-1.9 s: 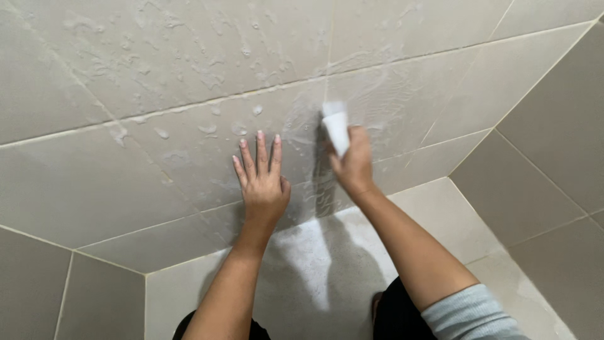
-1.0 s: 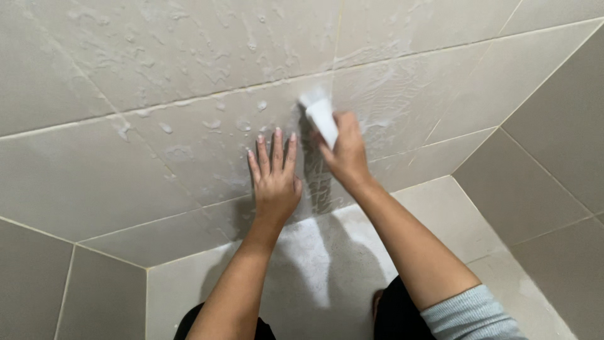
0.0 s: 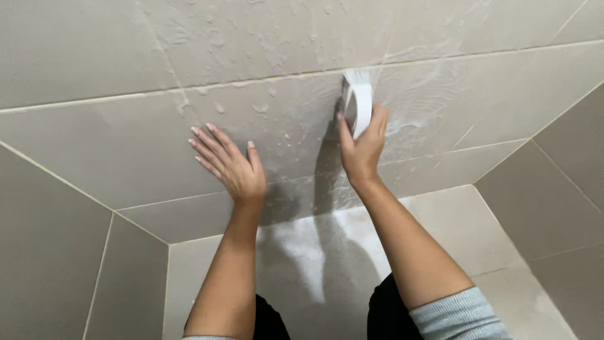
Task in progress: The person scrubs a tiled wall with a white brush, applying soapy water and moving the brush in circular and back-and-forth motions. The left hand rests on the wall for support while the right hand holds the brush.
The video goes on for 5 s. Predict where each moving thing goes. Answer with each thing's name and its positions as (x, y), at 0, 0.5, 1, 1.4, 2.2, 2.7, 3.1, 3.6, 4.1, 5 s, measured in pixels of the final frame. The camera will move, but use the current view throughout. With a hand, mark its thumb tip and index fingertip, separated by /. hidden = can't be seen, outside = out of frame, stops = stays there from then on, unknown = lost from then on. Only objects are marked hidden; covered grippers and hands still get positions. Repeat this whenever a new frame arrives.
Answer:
white scrub brush: (358, 102) (332, 109) (304, 113) (309, 110) (368, 98) (428, 74) (427, 68) (257, 114) (199, 115) (277, 81)
left hand: (251, 143)/(212, 125) (255, 144)/(217, 126) (255, 145)/(217, 126) (254, 145)/(217, 126) (252, 145)/(214, 125) (252, 144)/(213, 125) (252, 144)/(213, 125) (255, 150)/(220, 126) (254, 155)/(228, 127) (248, 159)/(221, 125)
right hand: (339, 121)/(358, 109) (314, 125)/(337, 114) (300, 127)/(323, 110) (308, 125)/(329, 106) (354, 110)/(382, 96) (396, 88)/(438, 76) (398, 85)/(438, 72) (255, 145)/(266, 119) (223, 133)/(223, 117) (285, 112)/(284, 90)

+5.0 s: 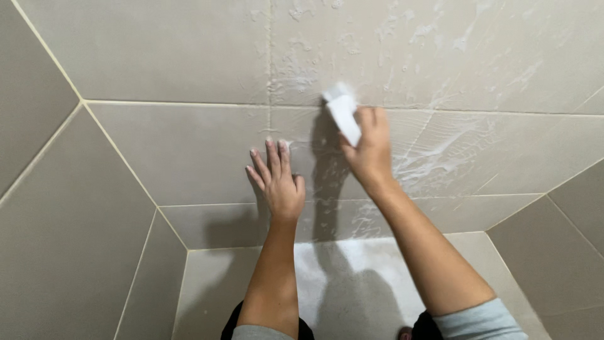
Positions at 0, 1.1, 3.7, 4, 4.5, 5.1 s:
white scrub brush: (343, 113) (365, 116) hidden (492, 192) (491, 121) (433, 135)
left hand: (297, 177)/(282, 144) (297, 175)/(277, 143) (336, 187)/(332, 151) (344, 183)/(338, 149) (359, 180)/(359, 146) (361, 180)/(362, 147)
right hand: (343, 140)/(348, 121) (356, 143)/(374, 123) outside (481, 211)/(498, 194) (466, 130)/(492, 126) (424, 147)/(443, 134)

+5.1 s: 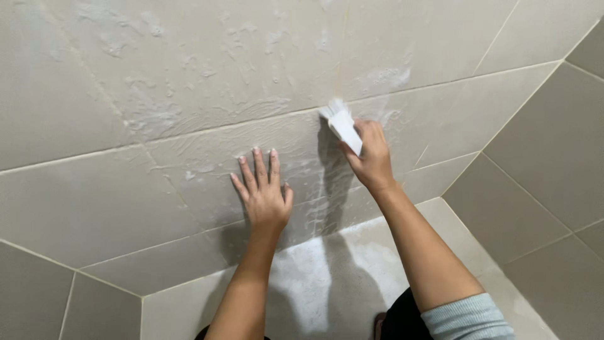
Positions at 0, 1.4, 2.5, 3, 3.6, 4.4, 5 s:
white scrub brush: (342, 127) (401, 102) (380, 108) (386, 116) (344, 107) (341, 104) (283, 139)
left hand: (284, 186)/(274, 153) (279, 185)/(274, 152) (279, 185)/(275, 152) (278, 186)/(274, 152) (279, 185)/(273, 152) (262, 184)/(229, 153) (255, 187)/(230, 157)
right hand: (336, 140)/(352, 124) (378, 115)/(406, 104) (360, 120)/(386, 106) (366, 127)/(388, 119) (335, 124)/(357, 106) (323, 122)/(347, 107) (286, 151)/(302, 135)

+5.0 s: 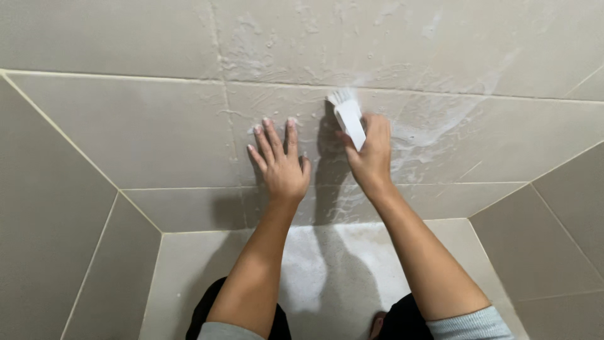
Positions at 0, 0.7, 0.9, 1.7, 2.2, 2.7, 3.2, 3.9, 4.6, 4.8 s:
white scrub brush: (347, 117) (352, 101) (332, 90) (261, 59) (308, 47) (356, 100) (374, 93) (435, 87) (510, 65) (462, 99)
left hand: (304, 158)/(291, 122) (303, 157)/(287, 119) (296, 153)/(269, 118) (285, 148)/(258, 119) (286, 153)/(256, 119) (289, 149)/(257, 117) (324, 162)/(322, 124) stops
right hand: (347, 129)/(368, 117) (328, 117)/(359, 105) (316, 110)/(341, 94) (264, 86)/(278, 72) (296, 75)/(320, 55) (354, 121)/(368, 101) (371, 115)/(389, 89) (412, 106)/(449, 85) (482, 67)/(544, 49) (439, 113)/(484, 91)

